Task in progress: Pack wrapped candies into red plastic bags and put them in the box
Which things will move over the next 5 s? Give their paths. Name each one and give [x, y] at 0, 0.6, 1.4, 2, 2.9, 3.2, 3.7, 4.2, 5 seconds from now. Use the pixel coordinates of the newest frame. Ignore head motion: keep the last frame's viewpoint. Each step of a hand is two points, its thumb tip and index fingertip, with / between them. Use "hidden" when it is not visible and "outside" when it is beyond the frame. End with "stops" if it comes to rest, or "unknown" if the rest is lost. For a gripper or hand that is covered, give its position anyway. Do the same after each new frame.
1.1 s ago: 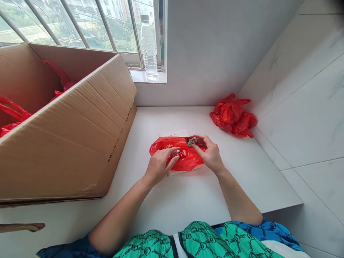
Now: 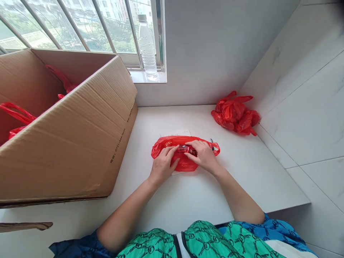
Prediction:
red plastic bag of candies: [184, 153] [184, 153] [184, 153] [184, 153] [184, 153] [185, 143] [188, 144] [187, 153] [181, 153]
dark wrapped candy: [185, 149] [182, 154] [183, 157] [184, 157] [182, 150] hidden hidden hidden hidden
left hand: [177, 158]/[180, 147] [178, 156]/[178, 154] [179, 155]/[185, 162] [182, 160]/[183, 167] [162, 151]/[158, 151] [145, 125]/[144, 123] [166, 112]/[165, 99] [181, 139]/[176, 127] [162, 136]/[164, 136]
right hand: [186, 154]/[184, 146] [187, 150]/[185, 152] [186, 151]/[190, 155] [190, 148]/[192, 154] [212, 147]/[221, 154] [234, 124]/[231, 126] [199, 125]/[203, 98] [189, 127]/[177, 127] [202, 165]/[214, 174]

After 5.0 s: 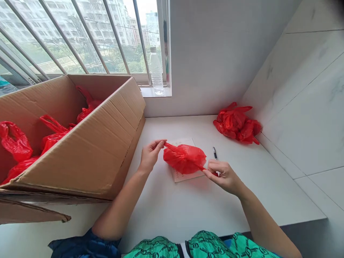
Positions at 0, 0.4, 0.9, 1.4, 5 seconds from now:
red plastic bag of candies: [185, 158] [186, 161] [183, 160] [183, 160] [79, 113]
left hand: [167, 142]/[169, 143] [174, 160]/[172, 150] [181, 158]/[182, 148] [182, 158]/[182, 149] unknown
right hand: [204, 170]/[216, 179] [199, 171]/[201, 148] [184, 160]/[183, 146] [183, 160]/[182, 151] [179, 183]/[181, 187]

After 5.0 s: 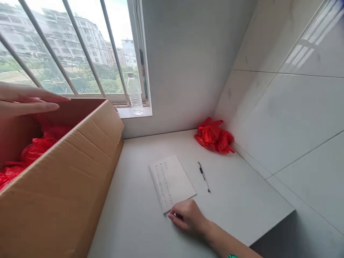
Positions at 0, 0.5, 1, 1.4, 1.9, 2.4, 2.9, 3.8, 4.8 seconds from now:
red plastic bag of candies: [211, 133] [212, 134] [207, 140] [167, 182] [168, 180] [168, 175] [174, 185] [175, 194] [168, 192]
right hand: [170, 217]/[173, 222] [212, 129]/[214, 128] [209, 137]/[202, 133] [186, 168]/[180, 168] [173, 188]/[176, 188] [198, 167]/[199, 170] [179, 191]/[180, 190] [196, 196]/[187, 190] [174, 194]/[174, 194]

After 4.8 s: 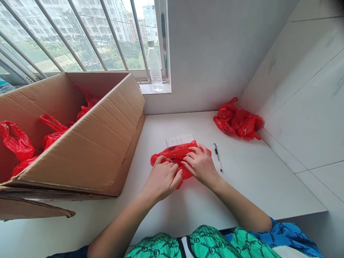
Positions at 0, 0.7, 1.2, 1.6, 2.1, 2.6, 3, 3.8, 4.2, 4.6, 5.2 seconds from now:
red candy packet with white lettering: hidden hidden hidden hidden [184, 147] [180, 156] [180, 158] [180, 156] [179, 156] hidden hidden
left hand: [181, 170]/[176, 178] [172, 158]/[172, 151] [177, 163]/[176, 156] [177, 165]/[180, 160] [176, 158]/[177, 147] [176, 157]/[177, 150] [177, 159]/[178, 152] [175, 154]/[173, 156] [174, 155]/[173, 156] [168, 168]/[168, 157] [175, 159]/[178, 159]
right hand: [185, 161]/[185, 162] [195, 150]/[195, 145] [203, 146]/[205, 143] [187, 153]/[185, 155] [185, 149]/[180, 144] [183, 152]/[182, 156] [182, 156]/[181, 159] [184, 151]/[185, 159] [182, 156]/[182, 156] [189, 154]/[188, 154] [189, 153]/[186, 151]

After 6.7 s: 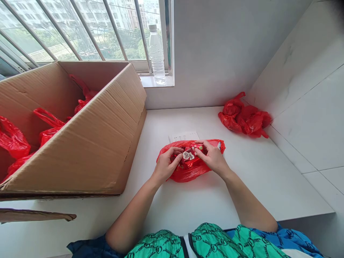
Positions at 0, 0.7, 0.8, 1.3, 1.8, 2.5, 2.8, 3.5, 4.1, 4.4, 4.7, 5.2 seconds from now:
red plastic bag of candies: [190, 161] [189, 158] [189, 157] [189, 157] [190, 158] [189, 157] [190, 147] [186, 155] [188, 154] [186, 157] [184, 157] [182, 157]
left hand: [182, 155]/[183, 152] [183, 152]/[185, 146] [186, 154]/[190, 147] [184, 151]/[185, 142] [162, 144]/[165, 144] [155, 145]/[155, 145] [136, 110]/[132, 99] [174, 122]/[190, 122] [186, 134]/[183, 121] [184, 128]/[190, 128] [184, 126]/[189, 131] [161, 130]/[158, 122]
right hand: [196, 149]/[195, 146] [197, 149]/[194, 146] [199, 146]/[192, 144] [192, 155]/[195, 149] [220, 138]/[223, 134] [232, 130]/[231, 132] [266, 96]/[253, 104] [184, 148]/[181, 117] [196, 120]/[186, 121] [188, 136]/[185, 129] [188, 134]/[198, 139] [214, 163]/[219, 172]

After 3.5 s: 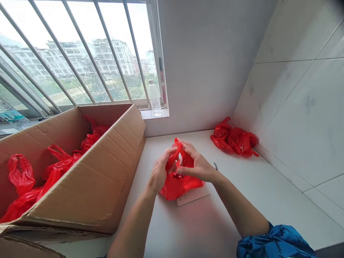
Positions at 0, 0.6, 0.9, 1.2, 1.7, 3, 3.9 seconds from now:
left hand: [168, 150]/[182, 149] [179, 160]/[177, 148] [178, 154]/[184, 153] [177, 153]/[183, 157] [160, 156]/[157, 149] [179, 181]/[177, 169] [180, 181]/[179, 170]
right hand: [177, 172]/[174, 145] [187, 147]/[180, 148] [182, 161]/[179, 155] [181, 159]/[190, 163] [209, 186]/[216, 196] [178, 185]/[178, 166] [178, 185]/[178, 168]

